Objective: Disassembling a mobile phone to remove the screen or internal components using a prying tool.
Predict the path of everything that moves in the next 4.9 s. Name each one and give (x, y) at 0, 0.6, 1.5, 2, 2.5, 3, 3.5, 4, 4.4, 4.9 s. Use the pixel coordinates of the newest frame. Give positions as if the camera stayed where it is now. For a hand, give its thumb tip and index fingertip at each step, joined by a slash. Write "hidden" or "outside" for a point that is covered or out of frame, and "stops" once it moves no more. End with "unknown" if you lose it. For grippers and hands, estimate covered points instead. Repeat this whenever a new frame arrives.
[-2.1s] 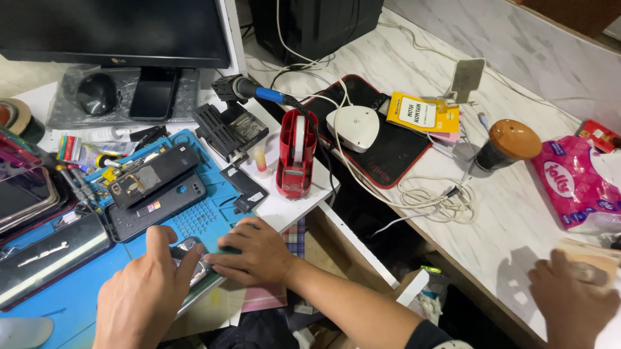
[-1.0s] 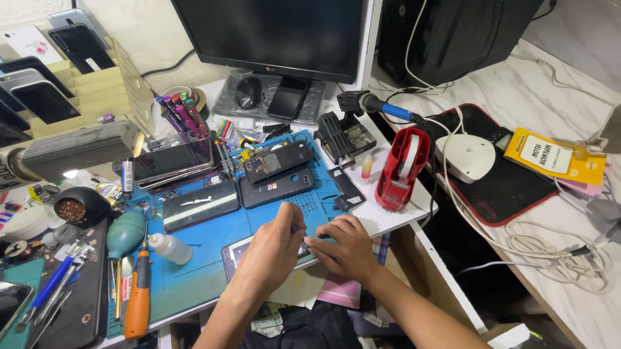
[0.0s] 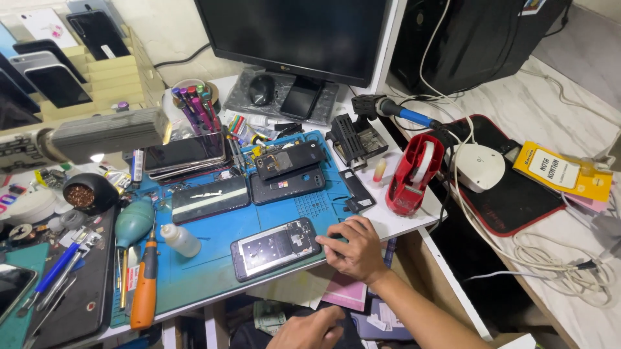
thin metal prying tool: hidden (342, 310) (341, 291) (286, 295) (293, 240) (293, 242) (293, 242) (291, 242) hidden hidden
left hand: (334, 330)/(339, 317) outside/(346, 338) (329, 344)/(335, 323) (300, 294)/(296, 283) (308, 238)/(301, 227) (307, 239)/(302, 230) (308, 240)/(304, 231) (305, 238)/(304, 237) (302, 242)/(294, 231) unknown
right hand: (327, 244)/(317, 238) (292, 195)/(285, 190) (269, 182)/(259, 173) (327, 239)/(318, 242) (325, 248)/(320, 244) (323, 250)/(321, 244) (323, 249)/(319, 244) (322, 250)/(319, 244) (313, 246)/(316, 245) (318, 244)/(310, 234)

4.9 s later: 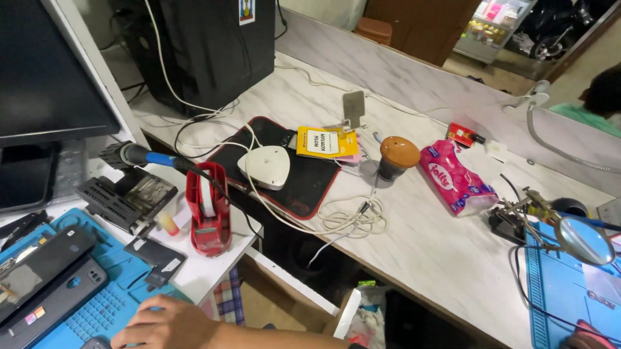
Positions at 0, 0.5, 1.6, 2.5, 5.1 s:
right hand: outside outside (71, 312)/(52, 303) outside (196, 282)/(182, 282)

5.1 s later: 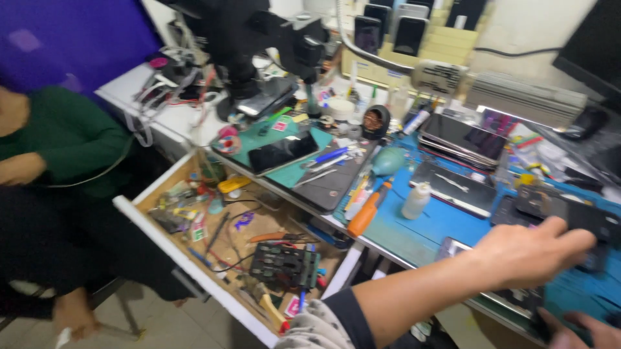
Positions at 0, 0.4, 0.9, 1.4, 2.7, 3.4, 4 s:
thin metal prying tool: hidden hidden hidden (554, 241) (541, 246) (555, 256) hidden
left hand: (586, 261)/(576, 249) (550, 241)/(551, 236) (551, 239)/(542, 235) (553, 252)/(573, 237) (550, 245)/(560, 228) (551, 262)/(574, 245) (524, 274)/(581, 280)
right hand: (560, 328)/(550, 309) (575, 331)/(547, 310) (575, 331)/(547, 308) (572, 329)/(546, 307) (570, 326)/(576, 314) (575, 324)/(576, 320) (578, 321)/(581, 319)

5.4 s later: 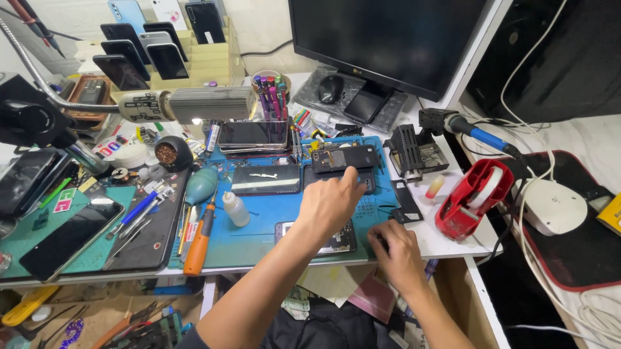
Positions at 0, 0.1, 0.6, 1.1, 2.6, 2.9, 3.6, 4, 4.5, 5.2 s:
left hand: (364, 185)/(347, 186) (363, 188)/(347, 189) (360, 200)/(350, 187) (326, 202)/(340, 191) (338, 324)/(365, 276) (323, 264)/(324, 243) (338, 201)/(345, 188) (343, 216)/(365, 198) (364, 195)/(354, 178) (357, 206)/(350, 193)
right hand: (371, 237)/(370, 235) (371, 237)/(370, 234) (373, 237)/(371, 235) (374, 235)/(373, 232) (362, 189)/(354, 172) (363, 239)/(358, 226) (368, 255)/(352, 240) (373, 247)/(358, 238) (377, 244)/(364, 234) (372, 254)/(362, 244)

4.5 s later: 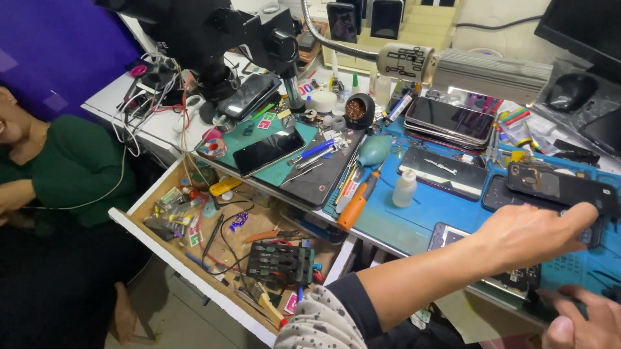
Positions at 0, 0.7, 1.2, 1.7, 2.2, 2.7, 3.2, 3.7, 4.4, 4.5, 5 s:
left hand: (582, 250)/(573, 223) (558, 257)/(558, 237) (550, 250)/(563, 239) (559, 257)/(578, 248) (554, 255)/(577, 247) (555, 250)/(572, 240) (575, 262)/(587, 250) (516, 253)/(530, 253) (549, 261)/(565, 257) (559, 259)/(566, 250) (547, 261)/(571, 257)
right hand: (564, 315)/(540, 290) (552, 323)/(535, 300) (567, 310)/(548, 286) (557, 303)/(546, 306) (555, 305)/(547, 309) (555, 306)/(548, 308) (555, 304)/(545, 306) (548, 297)/(543, 298) (541, 304)/(541, 304) (546, 304)/(544, 307) (552, 303)/(546, 306)

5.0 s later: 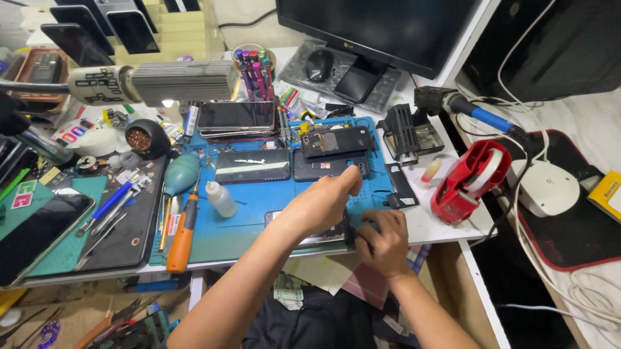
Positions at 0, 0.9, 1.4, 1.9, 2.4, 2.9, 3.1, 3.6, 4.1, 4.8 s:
left hand: (342, 201)/(352, 191) (334, 211)/(342, 204) (352, 193)/(334, 188) (365, 200)/(340, 195) (366, 203)/(340, 188) (355, 214)/(341, 190) (338, 203)/(344, 192) (345, 201)/(352, 186) (338, 202)/(347, 190) (341, 220)/(360, 208)
right hand: (361, 228)/(361, 232) (358, 234)/(350, 230) (361, 233)/(351, 232) (360, 233)/(353, 233) (360, 231)/(354, 231) (358, 224)/(353, 222) (357, 223)/(350, 214) (349, 216)/(355, 216) (358, 213)/(364, 221) (361, 216)/(365, 221)

